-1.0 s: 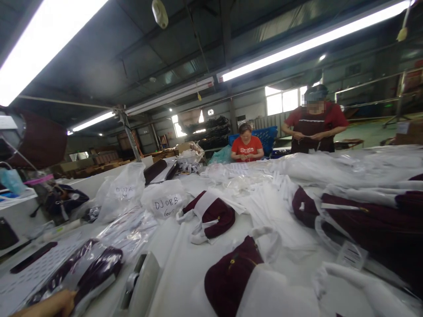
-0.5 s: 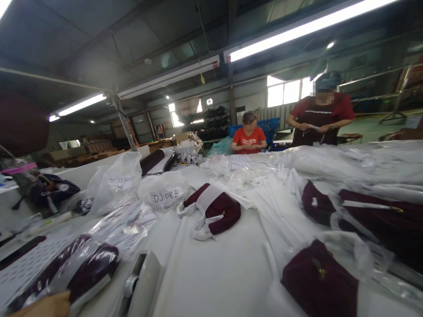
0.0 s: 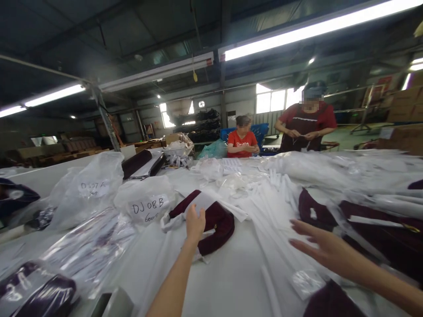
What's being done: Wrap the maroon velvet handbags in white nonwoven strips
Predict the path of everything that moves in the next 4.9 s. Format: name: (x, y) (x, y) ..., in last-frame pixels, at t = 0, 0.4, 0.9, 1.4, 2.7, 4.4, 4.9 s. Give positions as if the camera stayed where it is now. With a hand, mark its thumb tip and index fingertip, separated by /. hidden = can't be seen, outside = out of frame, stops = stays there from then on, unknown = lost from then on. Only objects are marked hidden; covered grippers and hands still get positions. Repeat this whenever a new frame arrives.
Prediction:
maroon velvet handbag with white band: (206, 220) (209, 221) (205, 234) (183, 251) (200, 260) (199, 260) (204, 265)
left hand: (203, 207)/(199, 202) (217, 200)/(204, 196) (216, 220)/(209, 210) (204, 262)/(205, 239) (218, 296)/(222, 273) (206, 299)/(195, 271) (191, 301)/(193, 302)

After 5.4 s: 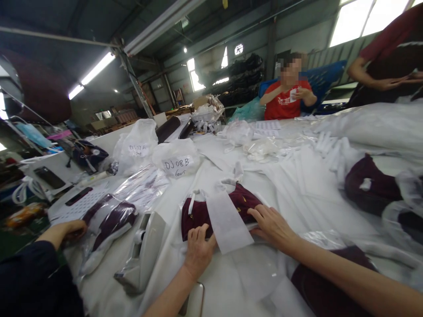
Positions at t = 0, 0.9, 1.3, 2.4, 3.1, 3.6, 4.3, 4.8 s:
left hand: (209, 236)/(216, 229) (228, 240)/(229, 222) (224, 242)/(221, 223) (228, 247)/(227, 239) (226, 245)/(231, 242) (234, 240)/(233, 222) (243, 240)/(233, 218) (234, 228)/(233, 216)
right hand: (253, 225)/(249, 213) (248, 229)/(250, 232) (254, 230)/(255, 236) (250, 223)/(248, 228) (242, 245)/(242, 248) (246, 246)/(247, 249) (255, 259)/(253, 268) (251, 260)/(247, 269)

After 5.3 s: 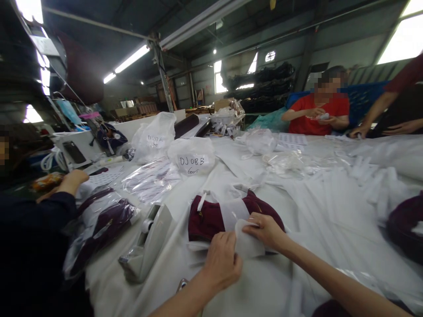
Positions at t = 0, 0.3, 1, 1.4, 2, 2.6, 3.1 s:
maroon velvet handbag with white band: (235, 220) (233, 220) (232, 220) (232, 219) (236, 218) (220, 197) (220, 194)
left hand: (239, 250)/(240, 234) (233, 232)/(236, 217) (249, 247)/(246, 233) (249, 247)/(247, 233) (250, 255)/(248, 234) (210, 213)/(224, 207) (217, 198)/(218, 189)
right hand: (243, 226)/(251, 232) (244, 222)/(247, 225) (237, 210)/(236, 206) (230, 207)/(232, 201) (246, 196)/(253, 194) (250, 193)/(248, 196) (224, 197)/(222, 191)

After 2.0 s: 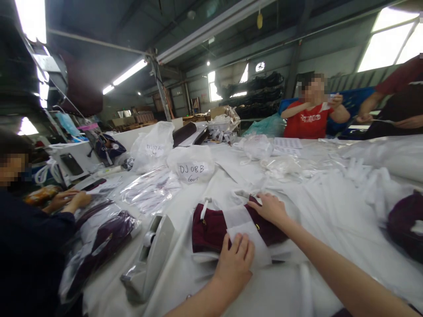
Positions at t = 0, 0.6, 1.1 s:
maroon velvet handbag with white band: (238, 226) (221, 204) (221, 202)
left hand: (255, 265)/(252, 242) (212, 221)/(226, 215) (219, 205)/(219, 197)
right hand: (247, 203)/(254, 201) (251, 200)/(249, 202) (225, 205)/(222, 198)

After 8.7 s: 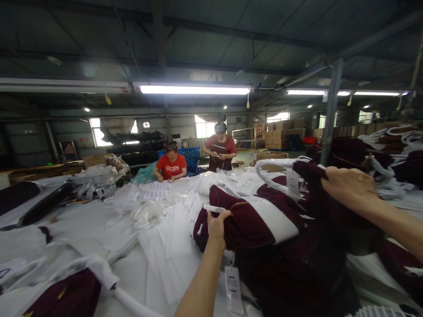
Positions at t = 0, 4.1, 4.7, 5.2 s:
maroon velvet handbag with tag: (245, 220) (244, 248) stops
white foam tube: (135, 304) (135, 304) (94, 289) outside
white foam tube: hidden outside (114, 286) (114, 286)
left hand: (229, 210)/(220, 207) outside (79, 276)/(81, 283) (117, 288)/(107, 304)
right hand: (323, 174)/(328, 178) (202, 263)/(198, 258) (192, 263)/(190, 260) unknown

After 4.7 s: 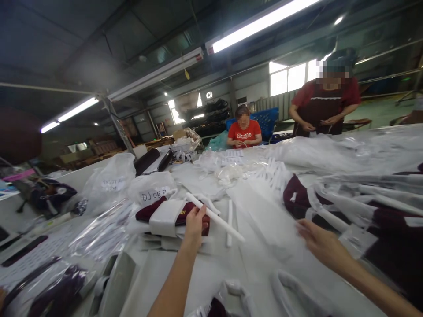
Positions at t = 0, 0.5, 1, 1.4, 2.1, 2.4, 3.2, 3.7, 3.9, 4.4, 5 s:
white foam tube: (215, 217) (235, 250) (238, 235) (238, 235) hidden hidden (228, 220) (234, 235) (232, 236) (203, 220) (106, 262)
white foam tube: (229, 223) (229, 223) (229, 223) (229, 223) hidden hidden hidden (214, 209) (215, 213) (198, 217) (100, 280)
left hand: (209, 207)/(209, 211) (228, 222)/(223, 229) (224, 219)/(220, 215) (255, 224)/(253, 214) (262, 243)/(260, 229) (262, 242)/(260, 229) (241, 217)/(236, 213) (231, 222)/(224, 219) (234, 228)/(230, 227) (204, 216)/(203, 220) (104, 268)/(119, 260)

